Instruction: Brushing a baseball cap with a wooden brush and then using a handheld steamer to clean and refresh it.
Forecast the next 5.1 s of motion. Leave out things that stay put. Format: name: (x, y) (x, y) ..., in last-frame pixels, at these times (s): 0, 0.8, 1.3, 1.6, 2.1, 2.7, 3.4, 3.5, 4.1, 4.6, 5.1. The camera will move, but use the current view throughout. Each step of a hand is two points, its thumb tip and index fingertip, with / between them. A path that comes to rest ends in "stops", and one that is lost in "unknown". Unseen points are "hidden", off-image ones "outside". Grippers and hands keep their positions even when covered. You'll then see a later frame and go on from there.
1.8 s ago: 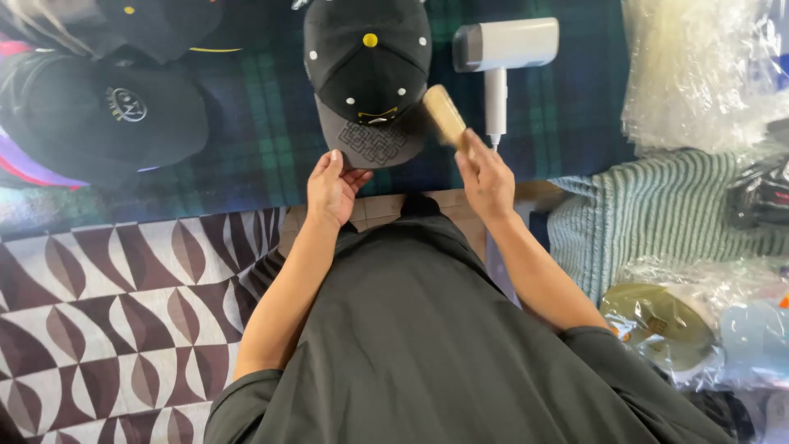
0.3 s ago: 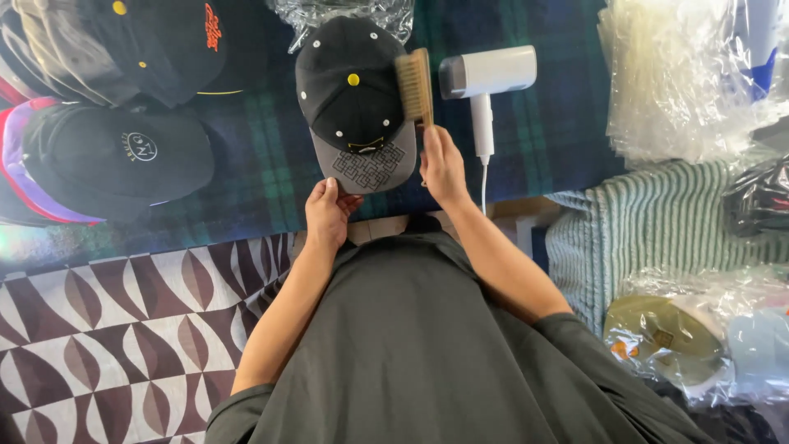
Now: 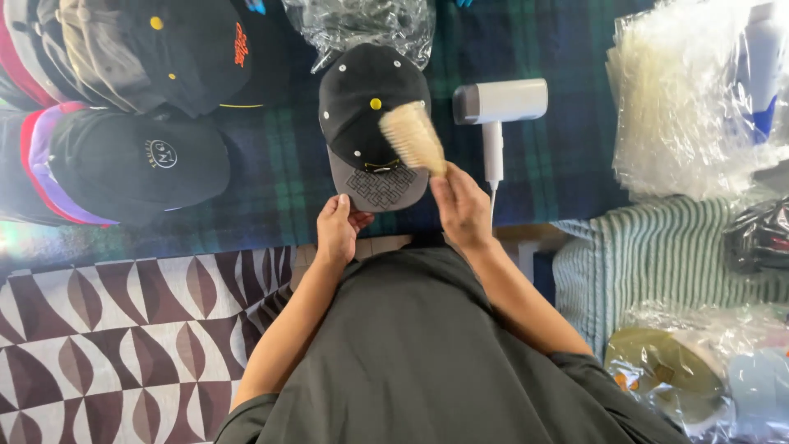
wooden brush: (415, 139) (449, 131) (445, 66) (448, 87) (400, 90) (310, 173) (306, 136) (304, 144) (371, 100) (306, 101) (299, 149)
left hand: (342, 196)/(350, 197) (338, 194)/(346, 195) (340, 194)/(349, 195) (342, 194)/(350, 195) (346, 196)/(356, 197) (357, 196)/(352, 182) (309, 157)/(304, 146) (308, 169)/(302, 156) (363, 134)/(353, 100) (307, 141)/(289, 118) (308, 178)/(302, 161)
right hand: (432, 179)/(436, 163) (452, 168)/(438, 180) (460, 103)/(454, 105) (460, 126)/(454, 126) (418, 132)/(427, 119) (356, 217)/(351, 192) (431, 138)/(433, 136) (434, 135)/(435, 133) (417, 129)/(423, 111) (412, 124)/(428, 93) (413, 121)/(427, 90)

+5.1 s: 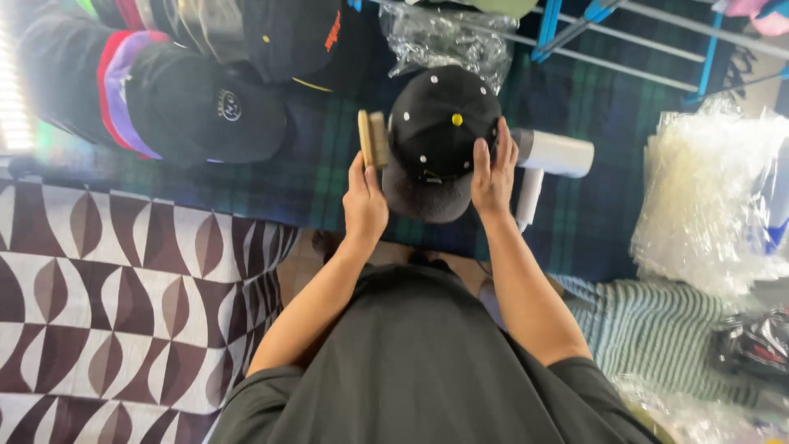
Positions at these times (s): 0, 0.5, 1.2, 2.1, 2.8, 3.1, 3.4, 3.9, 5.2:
wooden brush: (371, 141) (429, 87) (384, 164) (377, 177) (410, 180) (475, 208) (422, 164) (448, 167) (441, 173)
left hand: (372, 169)/(367, 152) (409, 111)/(406, 89) (388, 190)/(381, 174) (370, 204)/(369, 197) (387, 204)/(391, 204) stops
right hand: (480, 148)/(500, 124) (483, 145)/(503, 123) (480, 147)/(504, 124) (398, 208)/(412, 210) (439, 206)/(455, 215) (489, 242)/(501, 253) (446, 201)/(462, 213) (466, 210)/(472, 221) (465, 205)/(472, 216)

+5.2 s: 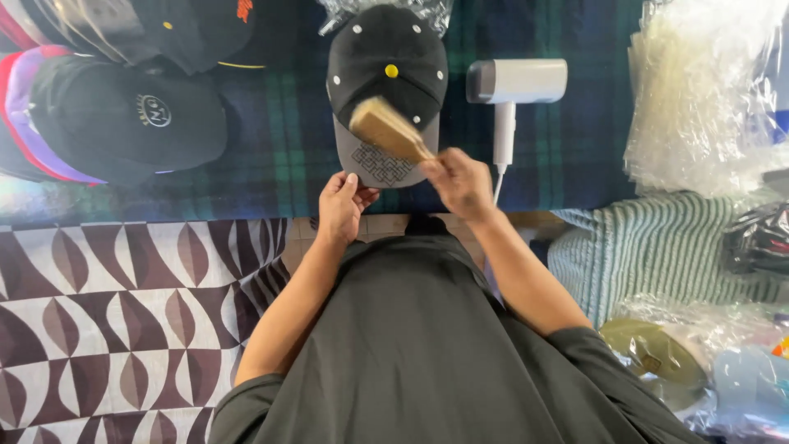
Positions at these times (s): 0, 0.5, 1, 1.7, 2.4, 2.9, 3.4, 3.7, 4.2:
wooden brush: (390, 132) (454, 120) (475, 136) (443, 135) (398, 160) (453, 115) (466, 125) (455, 107) (463, 66)
right hand: (423, 162)/(435, 171) (465, 163)/(472, 174) (508, 155)/(519, 163) (483, 138)/(497, 135) (440, 167)/(453, 167) (463, 156)/(462, 164) (470, 168)/(469, 185) (468, 138)/(456, 157) (477, 124)/(487, 99)

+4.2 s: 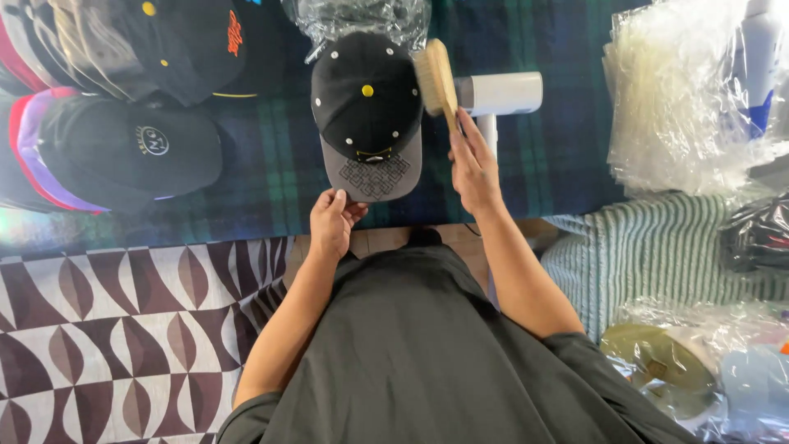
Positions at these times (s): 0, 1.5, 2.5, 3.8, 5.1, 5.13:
wooden brush: (438, 81) (396, 84) (435, 72) (336, 80) (302, 120) (309, 120)
left hand: (339, 190)/(343, 190) (341, 193)/(349, 192) (349, 195)/(353, 196) (359, 124)/(359, 120) (309, 156)/(302, 137) (310, 158)/(304, 139)
right hand: (455, 134)/(464, 111) (427, 132)/(424, 116) (452, 92)/(445, 86) (362, 178)/(359, 149) (414, 131)/(432, 107) (414, 132)/(432, 108)

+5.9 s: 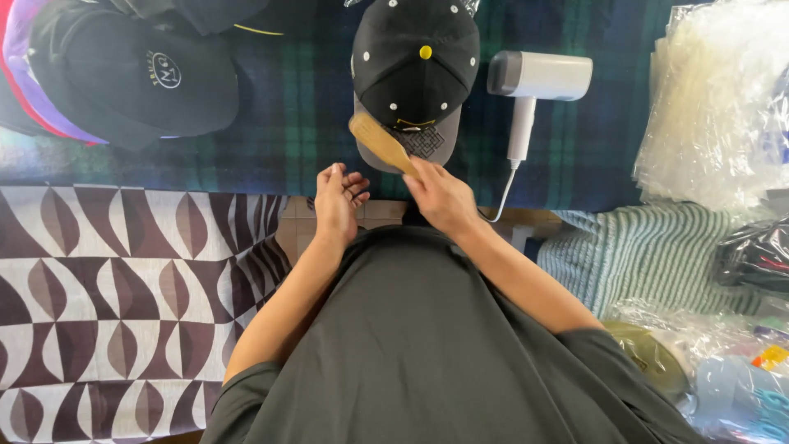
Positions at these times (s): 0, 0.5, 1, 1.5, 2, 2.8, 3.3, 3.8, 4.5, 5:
wooden brush: (382, 144) (401, 170) (513, 124) (414, 172) (494, 123) (470, 99) (472, 136) (488, 45) (479, 33) outside
left hand: (332, 167)/(341, 167) (352, 156)/(366, 159) (357, 153)/(364, 157) (358, 154)/(365, 156) (357, 153)/(364, 156) (355, 156)/(364, 159) stops
right hand: (404, 179)/(409, 158) (429, 197)/(432, 182) (522, 160)/(528, 149) (449, 189)/(451, 183) (500, 162)/(510, 162) (480, 150)/(474, 152) (490, 154)/(512, 159) (501, 74)/(494, 98) (498, 75)/(483, 100) (533, 17)/(542, 42)

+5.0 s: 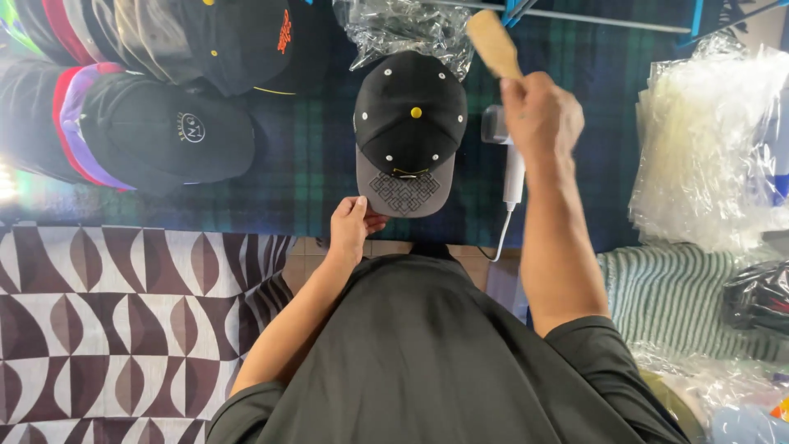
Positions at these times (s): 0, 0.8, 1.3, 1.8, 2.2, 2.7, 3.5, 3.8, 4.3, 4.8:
wooden brush: (494, 47) (396, 67) (391, 81) (354, 130) (336, 157) (393, 108) (332, 147) (369, 130) (413, 103) (472, 135)
left hand: (362, 198)/(370, 203) (373, 113)/(378, 120) (367, 110)/(359, 115) (352, 173)/(361, 174) (337, 184)/(344, 195) (371, 138)/(365, 140) (341, 178)/(353, 188) (369, 184)/(376, 176) (381, 201)/(361, 173) (369, 197)/(356, 170)
right hand: (513, 79)/(523, 99) (407, 163)/(413, 139) (434, 142)/(441, 128) (440, 149)/(456, 122) (449, 148)/(457, 119) (439, 152)/(458, 120) (379, 216)/(395, 170) (404, 178)/(398, 145) (439, 131)/(438, 128) (479, 151)/(478, 145)

